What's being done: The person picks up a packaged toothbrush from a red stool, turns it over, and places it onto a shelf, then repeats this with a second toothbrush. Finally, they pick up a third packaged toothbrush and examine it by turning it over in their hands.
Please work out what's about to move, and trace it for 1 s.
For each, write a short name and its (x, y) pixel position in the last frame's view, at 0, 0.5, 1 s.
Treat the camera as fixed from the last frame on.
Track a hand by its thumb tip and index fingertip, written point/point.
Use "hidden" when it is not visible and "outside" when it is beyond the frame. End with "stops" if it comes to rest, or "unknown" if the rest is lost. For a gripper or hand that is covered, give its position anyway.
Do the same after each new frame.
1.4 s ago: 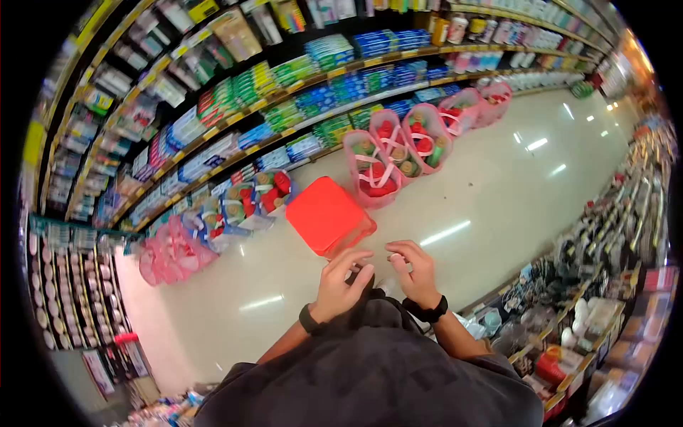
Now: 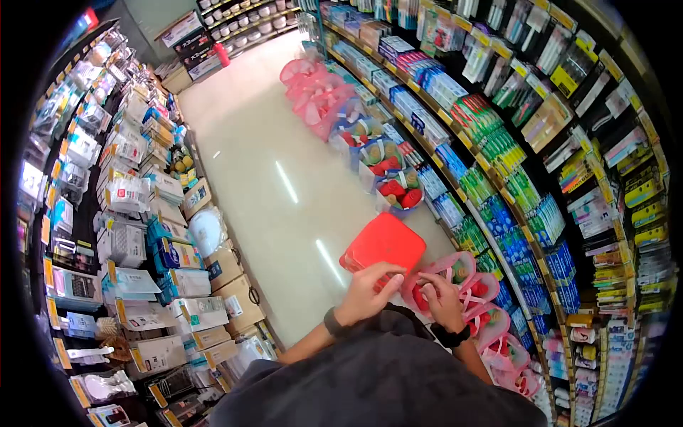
left hand: (400, 278)/(402, 269) (314, 293)/(321, 289) (277, 285)/(287, 283)
right hand: (424, 285)/(422, 274) (348, 315)/(350, 302) (335, 299)/(338, 287)

